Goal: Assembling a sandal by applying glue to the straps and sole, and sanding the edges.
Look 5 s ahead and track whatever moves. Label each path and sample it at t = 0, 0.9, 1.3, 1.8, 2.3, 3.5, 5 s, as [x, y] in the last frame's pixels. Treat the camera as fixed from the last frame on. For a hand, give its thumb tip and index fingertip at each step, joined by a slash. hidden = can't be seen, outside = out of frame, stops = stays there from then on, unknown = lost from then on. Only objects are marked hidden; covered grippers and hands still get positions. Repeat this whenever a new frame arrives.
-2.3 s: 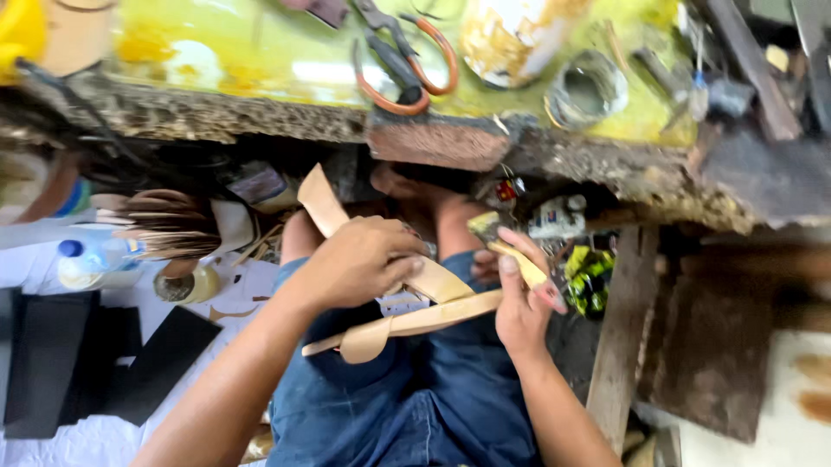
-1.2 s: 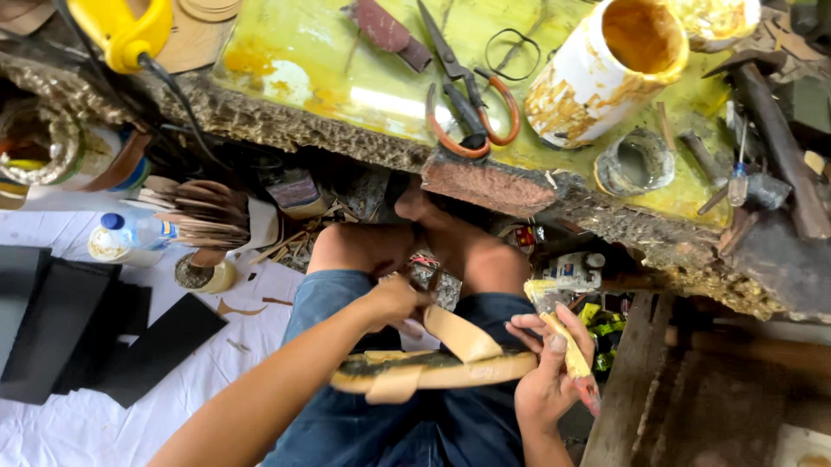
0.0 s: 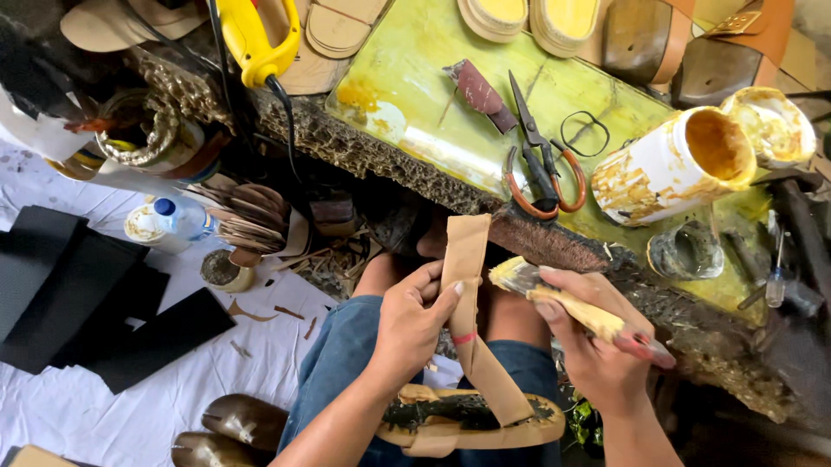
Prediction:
tan sandal with loose strap: [465, 415] [460, 363] [448, 353] [455, 357] [461, 367] [480, 383] [472, 381]
wide glue brush with red-tipped wooden handle: [580, 311] [509, 260] [553, 249] [583, 271] [641, 311] [675, 346] [700, 356]
left hand: [460, 285]/[465, 264] [453, 259]/[457, 232] [465, 271]/[470, 248] [473, 282]/[477, 250] [483, 304]/[484, 261] [503, 348]/[521, 281] [490, 329]/[507, 266]
right hand: [556, 300]/[551, 277] [487, 256]/[479, 228] [523, 245]/[519, 220] [552, 262]/[546, 239] [601, 291]/[595, 262] [615, 333]/[609, 313] [646, 312]/[641, 294]

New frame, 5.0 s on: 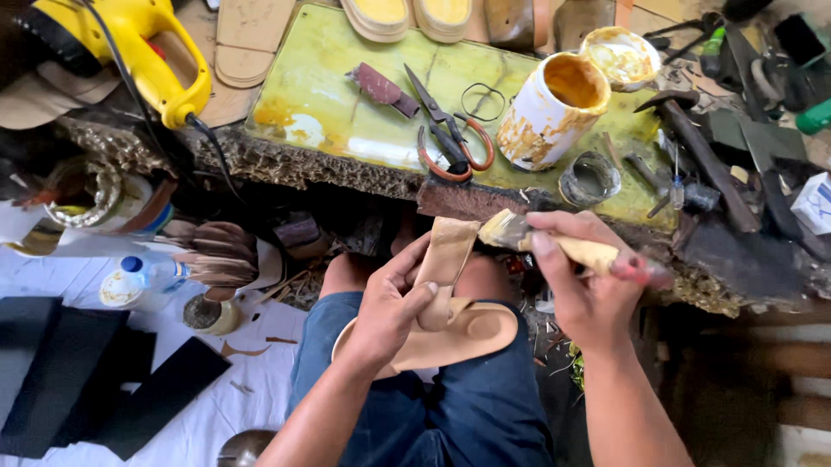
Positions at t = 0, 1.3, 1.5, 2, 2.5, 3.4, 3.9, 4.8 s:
tan sandal with loose strap: [428, 337] [426, 341] [428, 342] [427, 342] [427, 339] [424, 340] [421, 339] [361, 278]
wide glue brush with red-tipped wooden handle: [574, 249] [551, 277] [535, 270] [492, 279] [484, 279] [556, 74] [551, 87] [551, 87]
left hand: [433, 288]/[437, 230] [434, 282]/[439, 241] [435, 283]/[440, 239] [440, 286]/[442, 237] [436, 280]/[432, 252] [421, 287]/[418, 266] [416, 285]/[414, 262] [303, 282]/[314, 261]
right hand: [532, 228]/[527, 215] [519, 255]/[517, 248] [508, 258]/[506, 253] [466, 268]/[465, 257] [459, 265]/[455, 255] [531, 108]/[549, 48] [507, 332]/[504, 279] [435, 274]/[412, 207]

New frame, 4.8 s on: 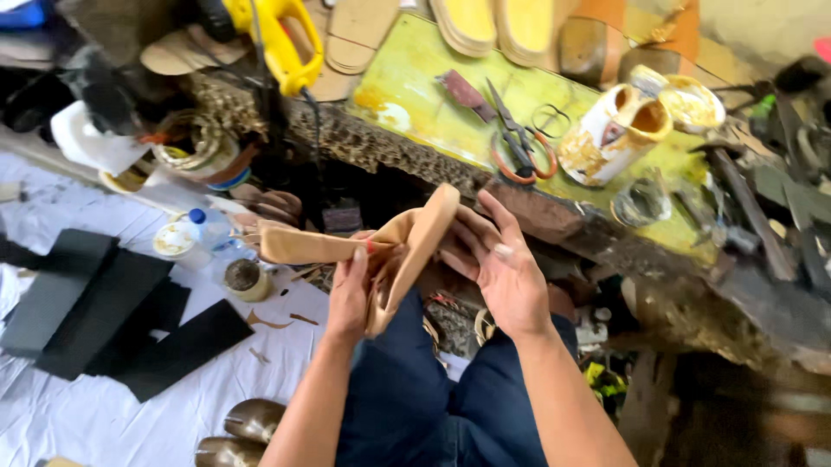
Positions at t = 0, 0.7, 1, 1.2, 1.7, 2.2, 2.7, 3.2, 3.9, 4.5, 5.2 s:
tan sandal with loose strap: [413, 259] [364, 258] [378, 285] [377, 299] [358, 327] [336, 332] [362, 346] [365, 344] [363, 345] [353, 348] [364, 354]
maroon sandpaper roll: [467, 96] [467, 96] [467, 96] [467, 96] [467, 96] [492, 61] [390, 303] [354, 310] [348, 305] [357, 319] [375, 288]
left hand: [362, 252]/[373, 236] [353, 258]/[370, 256] [358, 271]/[364, 244] [362, 280]/[361, 254] [366, 309]/[391, 301] [326, 304]/[347, 298] [349, 313]/[347, 293] [354, 316]/[353, 303] [358, 307]/[352, 303] [342, 309]/[351, 298] [350, 314]/[352, 308]
right hand: [502, 253]/[484, 196] [398, 266]/[400, 225] [439, 281]/[423, 257] [434, 292]/[419, 270] [508, 224]/[503, 213] [477, 90]/[476, 64] [386, 306]/[387, 281] [357, 314]/[349, 294] [344, 310]/[337, 294] [359, 326]/[352, 311] [368, 295]/[362, 282]

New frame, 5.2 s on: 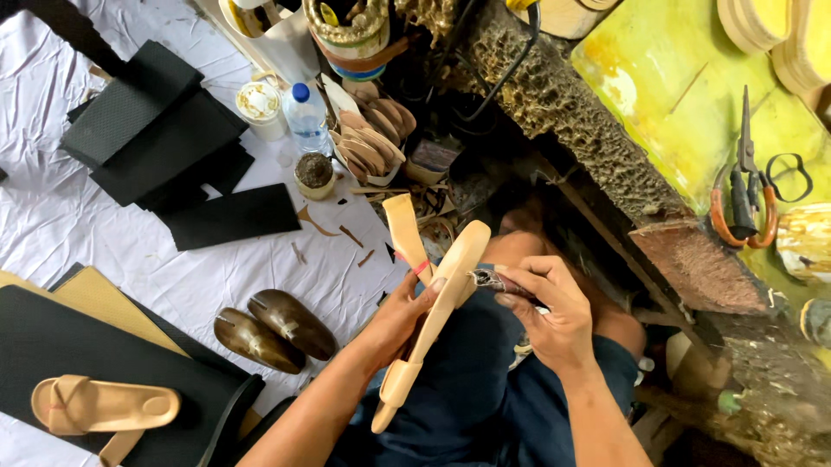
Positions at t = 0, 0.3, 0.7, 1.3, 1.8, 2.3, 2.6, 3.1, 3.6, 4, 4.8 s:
tan sandal with loose strap: [432, 322] [433, 327] [432, 325] [430, 324] [428, 331] [414, 320] [408, 340] [423, 338] [419, 352] [428, 347] [454, 313]
maroon sandpaper roll: [506, 284] [468, 286] [480, 293] [473, 305] [443, 317] [487, 291] [452, 323] [475, 325] [522, 335] [654, 345] [507, 295]
left hand: [439, 280]/[431, 266] [441, 285]/[428, 266] [440, 282]/[430, 268] [442, 280]/[432, 266] [438, 281]/[443, 273] [424, 274]/[446, 288] [437, 294]/[449, 315] [435, 292]/[446, 274] [453, 321]/[460, 341] [448, 310]/[460, 334] [466, 265]/[449, 247]
right hand: [496, 289]/[494, 271] [470, 293]/[468, 276] [480, 298]/[482, 276] [464, 308]/[460, 290] [455, 318]/[446, 301] [474, 306]/[477, 276] [454, 320]/[455, 299] [483, 334]/[491, 308] [506, 341]/[510, 314] [651, 360]/[651, 342] [513, 298]/[510, 280]

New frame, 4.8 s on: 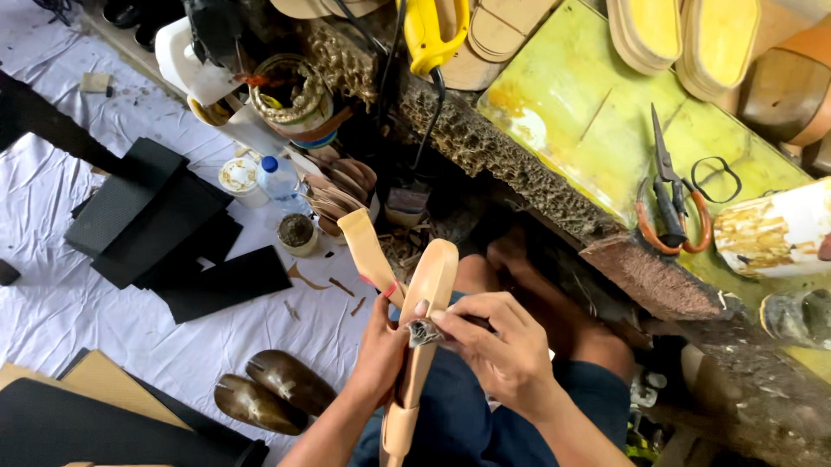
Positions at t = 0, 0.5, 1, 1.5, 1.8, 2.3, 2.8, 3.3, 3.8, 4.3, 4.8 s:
tan sandal with loose strap: [418, 353] [444, 357] [436, 343] [496, 365] [514, 374] [525, 367] [516, 363] [510, 357] [541, 366] [537, 371] [543, 377]
maroon sandpaper roll: [441, 332] [612, 255] [619, 103] stops
small grey applicator brush: hidden hidden outside outside outside [773, 373] outside outside [694, 375] [647, 352] [643, 357]
left hand: [421, 305]/[411, 288] [464, 331]/[434, 292] [440, 346]/[431, 324] [499, 337]/[481, 317] [529, 330]/[512, 322] [543, 322]/[524, 318] [534, 332]/[513, 320] [521, 322]/[498, 307] [556, 327]/[525, 322] [552, 331]/[517, 316] [561, 331]/[521, 318]
right hand: [449, 334]/[440, 317] [625, 246]/[649, 218] [639, 199]/[661, 173] outside outside [760, 381]/[775, 366] outside outside [699, 379]/[711, 363] [649, 351]/[643, 343] [643, 356]/[637, 350]

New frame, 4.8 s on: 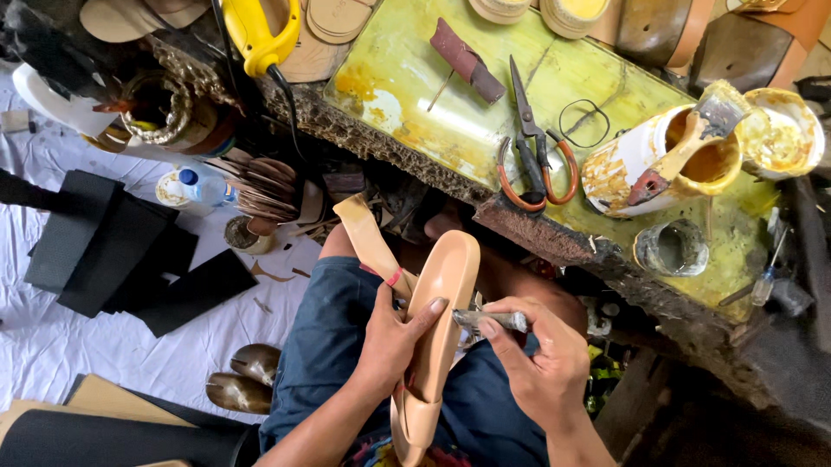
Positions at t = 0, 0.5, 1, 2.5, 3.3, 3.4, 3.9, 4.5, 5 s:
tan sandal with loose strap: [435, 344] [431, 351] [427, 352] [421, 364] [416, 357] [413, 353] [399, 339] [405, 312] [357, 337]
small grey applicator brush: [491, 319] [472, 353] [502, 351] [502, 334] [486, 362] [468, 357] [756, 300] [734, 251] [734, 251]
left hand: [441, 300]/[418, 290] [438, 303]/[419, 301] [433, 306]/[424, 297] [426, 318]/[431, 311] [420, 313]/[427, 301] [416, 311]/[431, 308] [410, 311]/[420, 305] [398, 269]/[382, 255] [364, 300]/[363, 287]
right hand: [490, 319]/[491, 312] [471, 354]/[471, 339] [491, 355]/[489, 342] [498, 337]/[498, 323] [470, 374]/[473, 357] [474, 366]/[476, 347] [738, 312]/[764, 298] [712, 280]/[705, 270] [482, 92]/[480, 74]

